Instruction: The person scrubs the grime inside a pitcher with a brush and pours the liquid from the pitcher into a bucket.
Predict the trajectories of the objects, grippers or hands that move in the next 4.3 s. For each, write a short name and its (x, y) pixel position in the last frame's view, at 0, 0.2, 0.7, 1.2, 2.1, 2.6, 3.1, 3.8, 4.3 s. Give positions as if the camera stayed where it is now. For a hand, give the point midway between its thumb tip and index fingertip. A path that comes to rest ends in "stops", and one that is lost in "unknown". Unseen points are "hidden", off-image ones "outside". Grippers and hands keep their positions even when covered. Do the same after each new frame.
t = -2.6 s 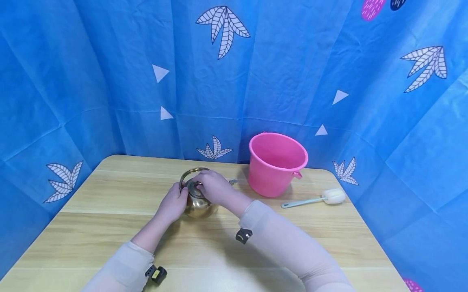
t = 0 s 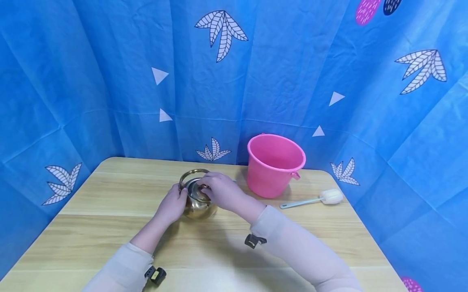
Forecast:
round metal teapot lid with knob: (203, 191) (204, 191) (211, 192) (220, 193) (243, 195) (251, 199) (259, 204) (269, 207) (272, 212)
right hand: (196, 188) (198, 189) (204, 189) (213, 190) (236, 195) (245, 198) (253, 203) (264, 207) (267, 210)

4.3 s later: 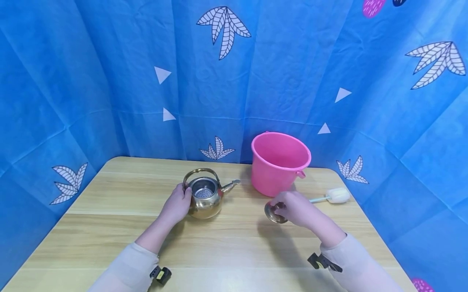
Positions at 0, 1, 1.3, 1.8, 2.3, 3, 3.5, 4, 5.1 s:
round metal teapot lid with knob: (276, 213) (278, 225) (278, 227) stops
right hand: (271, 210) (274, 225) (274, 227) (275, 229) (275, 231) (275, 233) (275, 230) (274, 223) (267, 212)

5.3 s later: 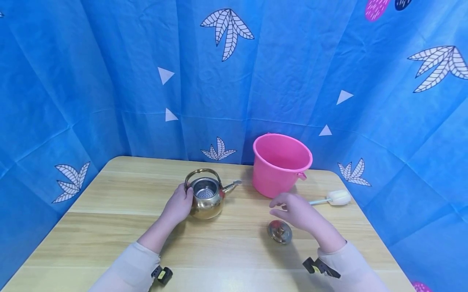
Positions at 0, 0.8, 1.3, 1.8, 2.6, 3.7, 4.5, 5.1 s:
right hand: (267, 211) (264, 208) (260, 204) (256, 199) (248, 194) (234, 190) (226, 187) (221, 185)

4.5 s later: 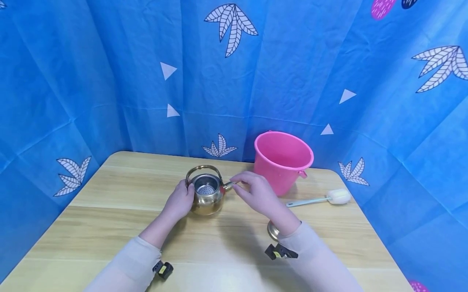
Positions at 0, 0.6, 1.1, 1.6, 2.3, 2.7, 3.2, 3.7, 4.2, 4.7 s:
right hand: (228, 184) (223, 182) (218, 182) (212, 183) (206, 186) (202, 187) (198, 191) (195, 191) (193, 193) (194, 196)

